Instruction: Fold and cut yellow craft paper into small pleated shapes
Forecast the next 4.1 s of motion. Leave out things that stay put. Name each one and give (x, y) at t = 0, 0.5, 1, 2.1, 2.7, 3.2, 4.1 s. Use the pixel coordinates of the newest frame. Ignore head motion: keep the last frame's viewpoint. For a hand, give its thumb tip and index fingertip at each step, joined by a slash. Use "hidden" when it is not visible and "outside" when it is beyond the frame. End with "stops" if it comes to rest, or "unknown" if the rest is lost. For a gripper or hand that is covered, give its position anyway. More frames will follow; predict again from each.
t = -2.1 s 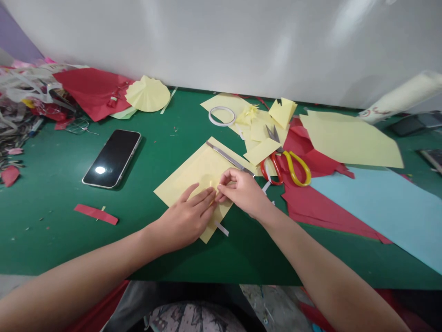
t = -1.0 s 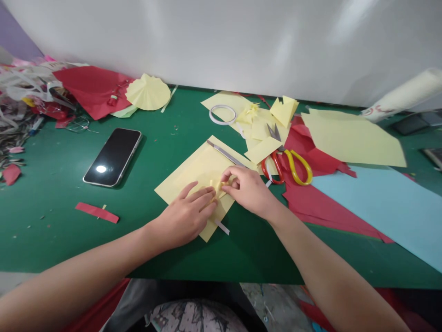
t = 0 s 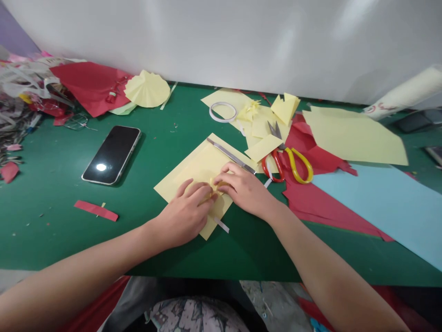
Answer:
right hand: (220, 185)/(214, 185) (217, 178)/(217, 178) (220, 183)/(214, 190) (224, 191)/(216, 192) (225, 187)/(221, 191) (225, 186)/(219, 190) (224, 192)/(220, 196)

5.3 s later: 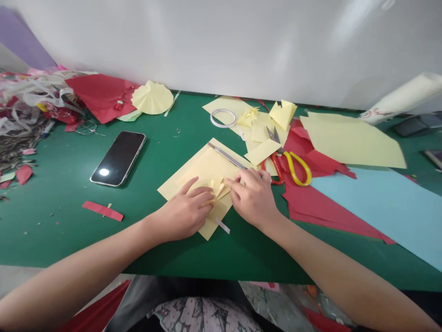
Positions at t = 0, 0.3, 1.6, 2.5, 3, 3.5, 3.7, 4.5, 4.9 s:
left hand: (206, 211)/(213, 210) (209, 215)/(211, 215) (209, 206)/(213, 202) (205, 210)/(212, 203) (205, 210)/(213, 204) (205, 210)/(211, 206) (206, 212)/(215, 202) (199, 207)/(213, 196) (199, 208)/(219, 195)
right hand: (234, 185)/(226, 183) (225, 183)/(220, 185) (215, 184)/(219, 186) (221, 187)/(221, 186) (214, 184)/(217, 192) (212, 186)/(218, 189) stops

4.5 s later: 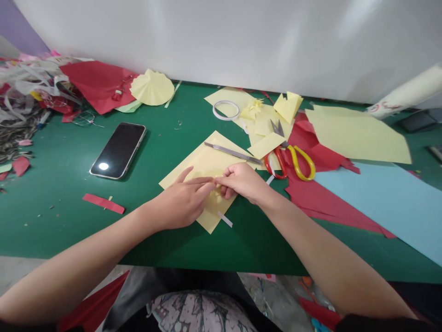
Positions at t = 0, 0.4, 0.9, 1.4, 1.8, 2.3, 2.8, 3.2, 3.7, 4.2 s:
left hand: (202, 200)/(216, 190) (201, 201)/(222, 189) (202, 202)/(210, 207) (205, 192)/(214, 194) (202, 196)/(212, 205) (199, 201)/(212, 204) (201, 204)/(212, 205) (202, 209)/(212, 206) (202, 205)/(217, 201) (202, 207)/(217, 202)
right hand: (212, 180)/(222, 184) (214, 180)/(223, 183) (218, 178)/(222, 182) (217, 178)/(222, 182) (218, 177)/(223, 181) (219, 178)/(222, 183) (219, 178)/(224, 183) (220, 172)/(227, 180) (238, 209)/(217, 182) (243, 205)/(218, 181)

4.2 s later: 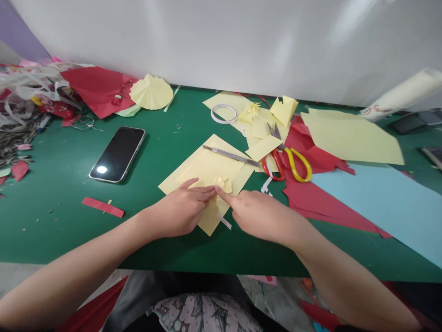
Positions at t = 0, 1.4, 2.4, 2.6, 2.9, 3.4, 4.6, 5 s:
left hand: (201, 209)/(216, 204) (202, 204)/(203, 209) (204, 208)/(216, 200) (205, 208)/(217, 200) (206, 208)/(219, 197) (207, 208)/(220, 197) (206, 210)/(214, 203) (206, 210)/(208, 209)
right hand: (241, 207)/(217, 183) (224, 183)/(219, 190) (222, 183)/(219, 189) (221, 183)/(220, 186) (221, 185)/(218, 185) (220, 185)/(219, 186) (219, 181)/(221, 185) (220, 181)/(221, 185)

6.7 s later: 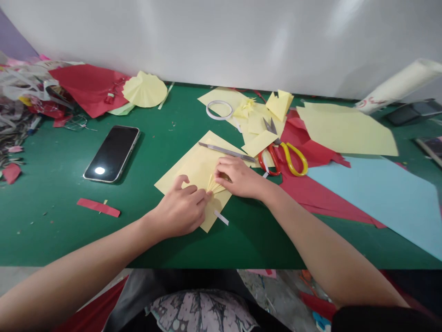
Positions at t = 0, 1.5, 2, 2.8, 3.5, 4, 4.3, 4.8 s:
left hand: (204, 206)/(212, 194) (200, 202)/(207, 201) (203, 201)/(205, 201) (202, 199)/(210, 198) (200, 198)/(213, 191) (200, 190)/(206, 187) (199, 187)/(203, 185) (202, 189)/(201, 186)
right hand: (216, 178)/(219, 182) (214, 176)/(223, 172) (224, 180)/(226, 175) (223, 179)/(216, 182) (224, 177)/(219, 176) (228, 167)/(226, 168) (227, 177)/(217, 168) (220, 177)/(214, 180)

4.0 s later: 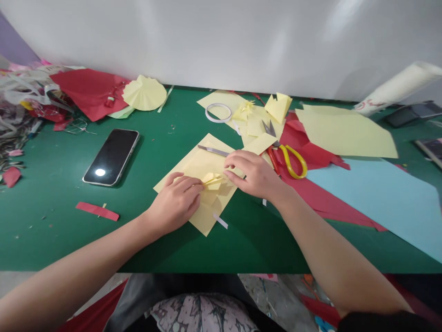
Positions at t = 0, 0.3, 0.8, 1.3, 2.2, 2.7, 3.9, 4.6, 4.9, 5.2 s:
small pleated yellow paper: (213, 183) (211, 184) (207, 187) (208, 183) (201, 177) (201, 180) (199, 176) (197, 178) (196, 181) (194, 185)
left hand: (199, 193)/(205, 190) (198, 190)/(202, 188) (200, 192)/(200, 189) (205, 190)/(198, 187) (200, 183)/(185, 182) (201, 189)/(184, 185) (199, 183)/(196, 181) (196, 177)/(186, 173) (201, 182)/(200, 175) (203, 185)/(203, 187)
right hand: (227, 170)/(225, 171) (226, 180)/(216, 171) (219, 180)/(213, 183) (220, 180)/(217, 177) (214, 186)/(211, 187) (206, 189)/(214, 186) (208, 190)/(205, 188) (209, 194)/(198, 192) (207, 199)/(204, 204) (205, 205)/(204, 209)

